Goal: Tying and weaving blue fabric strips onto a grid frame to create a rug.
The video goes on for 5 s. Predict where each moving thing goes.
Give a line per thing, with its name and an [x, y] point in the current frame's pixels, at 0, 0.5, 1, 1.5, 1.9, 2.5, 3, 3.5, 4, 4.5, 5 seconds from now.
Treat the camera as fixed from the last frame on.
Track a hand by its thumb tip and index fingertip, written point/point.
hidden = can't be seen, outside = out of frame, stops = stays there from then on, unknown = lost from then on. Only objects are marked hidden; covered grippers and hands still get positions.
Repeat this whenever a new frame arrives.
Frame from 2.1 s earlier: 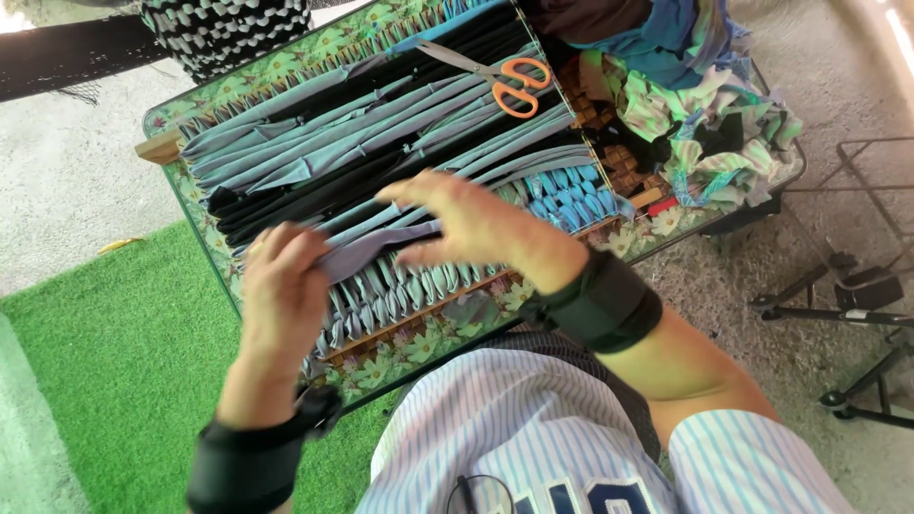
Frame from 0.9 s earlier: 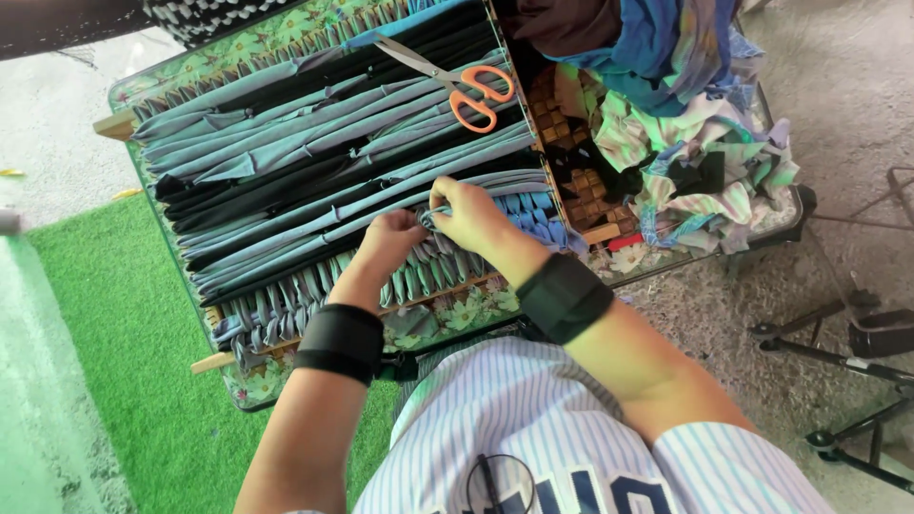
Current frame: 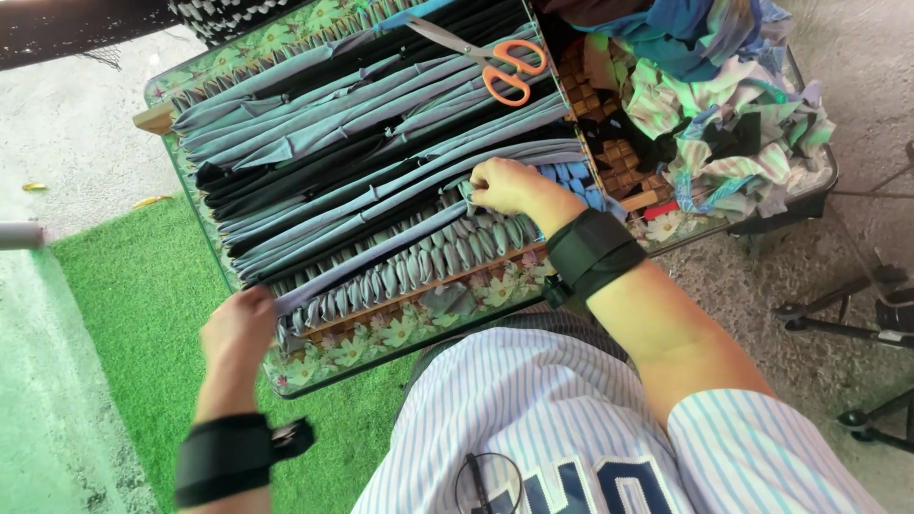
blue-gray fabric strip: [371, 253] [347, 272] [357, 218] [607, 178] [510, 187] [469, 196] [464, 210] [451, 211] [340, 287] [328, 256] [460, 209]
left hand: [269, 299]/[275, 301] [200, 336]/[207, 334] [338, 206]/[342, 185] [459, 211]/[463, 212] [474, 198]/[455, 200] [470, 207]/[461, 202] [458, 219]/[465, 213] [431, 222]/[433, 207] [215, 365]/[215, 356] [224, 305]/[223, 291] [450, 205]/[454, 199]
right hand: [475, 199]/[477, 192] [480, 204]/[482, 200] [358, 274]/[342, 225] [669, 86]/[672, 74] [517, 173]/[518, 157] [477, 191]/[477, 185] [477, 209]/[472, 197] [470, 202]/[478, 197] [461, 206]/[466, 192] [416, 195]/[419, 167] [517, 128]/[516, 129]

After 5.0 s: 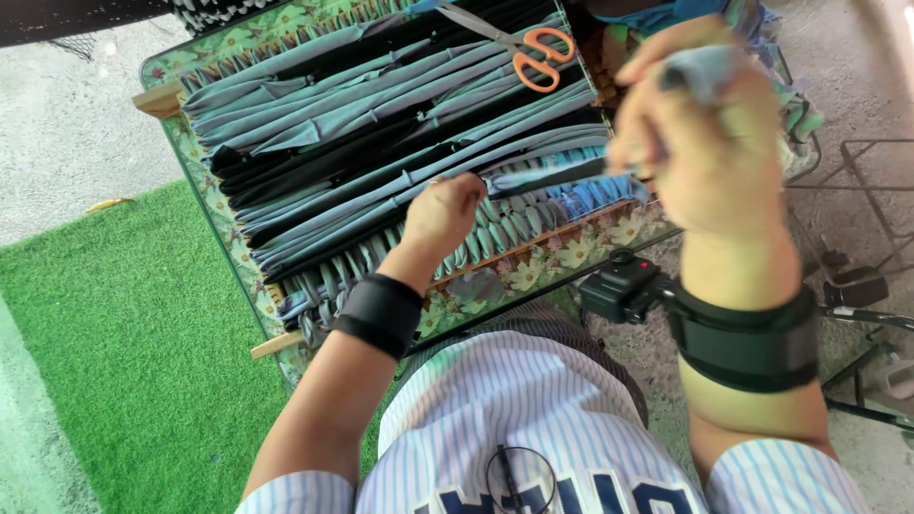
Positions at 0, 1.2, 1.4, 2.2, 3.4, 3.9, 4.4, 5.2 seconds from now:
blue-gray fabric strip: [564, 171] [463, 201] [501, 224] [341, 269] [608, 151] [474, 166] [494, 225] [343, 267]
left hand: [475, 196]/[478, 191] [461, 211]/[464, 198] [458, 206]/[449, 185] [201, 338]/[209, 334] [478, 191]/[464, 189] [468, 199]/[448, 189] [452, 210]/[458, 194] [213, 326]/[220, 322]
right hand: [643, 87]/[625, 94] [469, 198]/[468, 189] [464, 211]/[460, 208] [464, 196]/[462, 184] [644, 85]/[642, 69] [478, 165]/[481, 152] [468, 203]/[464, 192] [463, 201]/[465, 194]

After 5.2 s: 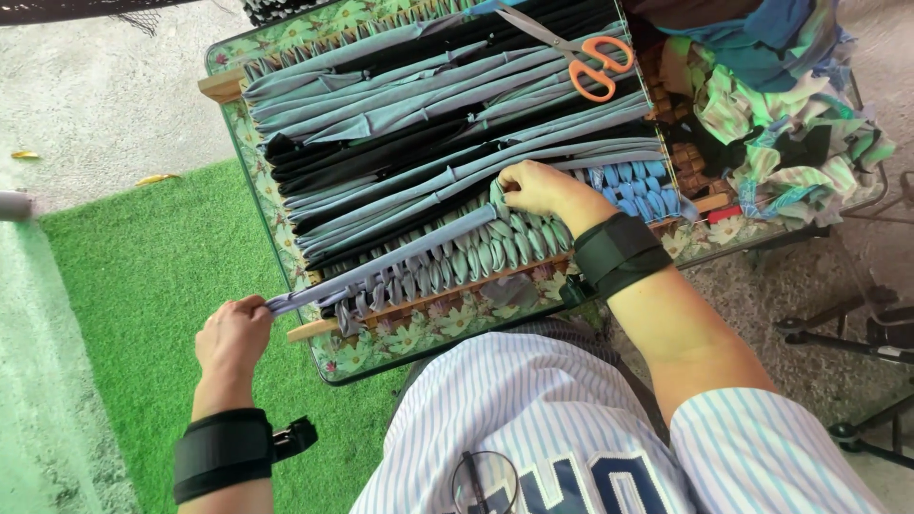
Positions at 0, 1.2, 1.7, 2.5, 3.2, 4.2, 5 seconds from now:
blue-gray fabric strip: [383, 260] [643, 161] [495, 186] [468, 221] [373, 263] [578, 186] [479, 196]
left hand: [260, 309]/[265, 306] [491, 197]/[496, 197] [489, 200]/[473, 196] [442, 238]/[445, 212] [252, 306]/[256, 292] [488, 206]/[468, 199] [483, 214]/[477, 187]
right hand: [505, 201]/[506, 194] [673, 86]/[649, 85] [523, 184]/[521, 176] [482, 200]/[486, 194] [488, 207]/[492, 204] [604, 134]/[606, 125] [482, 196]/[485, 192]

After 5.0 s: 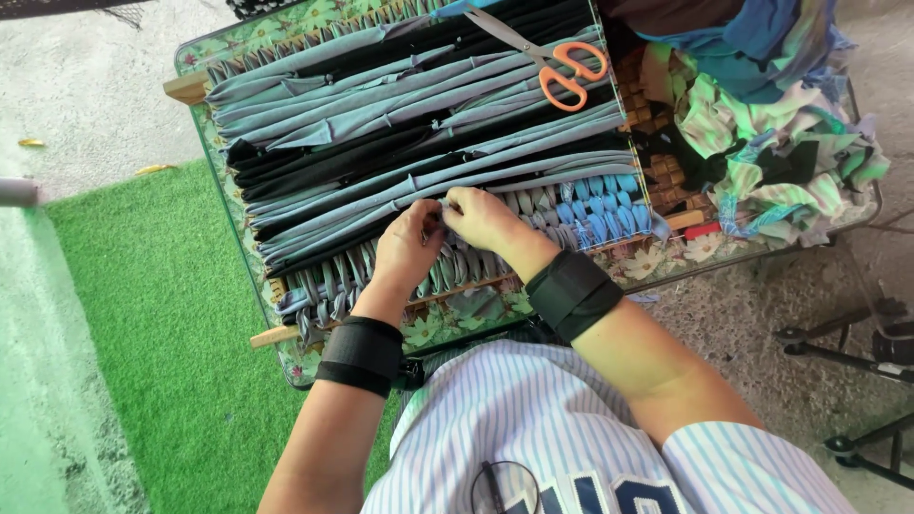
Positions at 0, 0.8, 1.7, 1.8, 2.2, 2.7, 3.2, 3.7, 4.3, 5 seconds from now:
blue-gray fabric strip: [440, 216] [353, 271] [529, 218] [527, 218] [454, 189] [440, 222] [414, 241] [341, 281] [338, 216] [480, 235]
left hand: [441, 235]/[436, 208] [241, 310]/[241, 302] [448, 214]/[446, 215] [454, 212]/[444, 213] [456, 220]/[444, 214] [431, 228]/[434, 225] [386, 252]/[392, 233] [234, 323]/[244, 312] [328, 218]/[339, 202] [447, 221]/[427, 219]
right hand: [445, 215]/[450, 210] [462, 229]/[464, 225] [540, 146]/[542, 122] [542, 149]/[541, 130] [460, 197]/[461, 184] [444, 223]/[446, 214] [437, 226]/[443, 221] [436, 230]/[436, 221] [328, 251]/[332, 225] [491, 192]/[491, 189]

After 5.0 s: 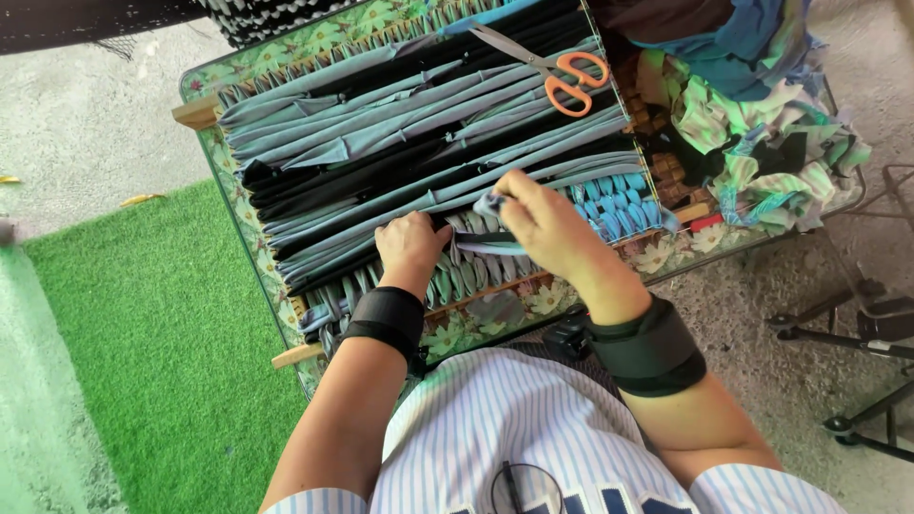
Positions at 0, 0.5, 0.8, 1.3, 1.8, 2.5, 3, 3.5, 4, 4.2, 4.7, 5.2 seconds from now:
blue-gray fabric strip: [493, 246] [478, 225] [513, 228] [511, 235] [508, 240] [483, 227] [429, 234] [371, 282] [344, 294] [313, 283] [478, 246] [489, 242]
left hand: [449, 234]/[428, 233] [431, 231]/[434, 225] [443, 222]/[432, 216] [445, 225]/[435, 218] [433, 242]/[440, 243] [442, 229]/[432, 222] [430, 247]/[432, 227] [304, 310]/[309, 299] [229, 330]/[237, 327] [256, 291]/[269, 282] [427, 244]/[432, 242] [433, 238]/[410, 229]
right hand: [502, 204]/[501, 201] [471, 201]/[472, 191] [509, 185]/[522, 180] [513, 198]/[522, 193] [503, 203]/[512, 199] [487, 218]/[488, 209] [435, 236]/[435, 234] [435, 238]/[443, 231] [439, 243]/[443, 242] [373, 269]/[368, 224] [483, 197]/[467, 190] [495, 205]/[491, 198]

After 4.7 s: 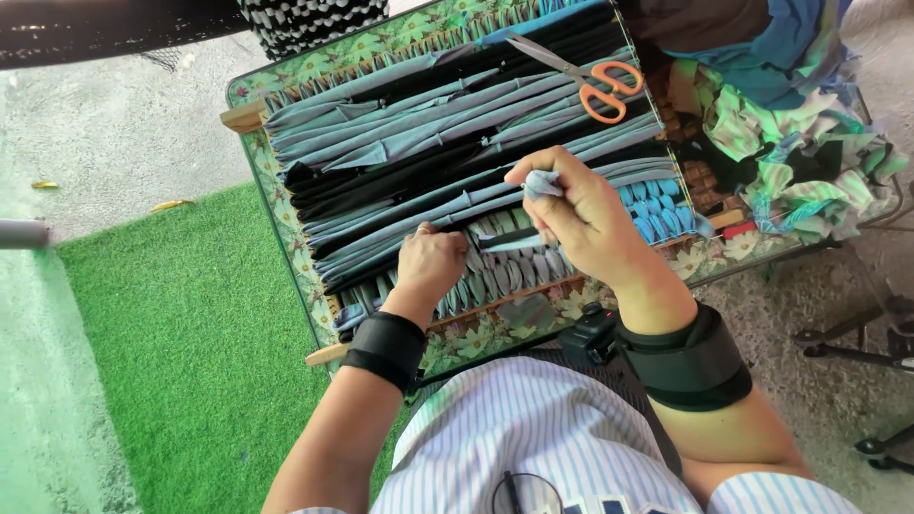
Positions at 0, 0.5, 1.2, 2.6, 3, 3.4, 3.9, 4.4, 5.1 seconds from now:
blue-gray fabric strip: [520, 240] [524, 239] [473, 269] [433, 202] [525, 243] [536, 233] [460, 229] [458, 257] [369, 286]
left hand: [456, 247]/[460, 245] [460, 241]/[438, 233] [435, 248]/[431, 226] [418, 220]/[425, 219] [456, 241]/[444, 237] [457, 236]/[443, 236] [444, 245]/[431, 239] [428, 255]/[430, 237] [308, 316]/[294, 315]
right hand: [525, 193]/[509, 186] [530, 203]/[526, 197] [442, 250]/[435, 250] [428, 235]/[416, 236] [533, 201]/[533, 177] [543, 193]/[543, 183] [468, 228]/[466, 220] [440, 259]/[431, 251] [441, 234]/[444, 226]

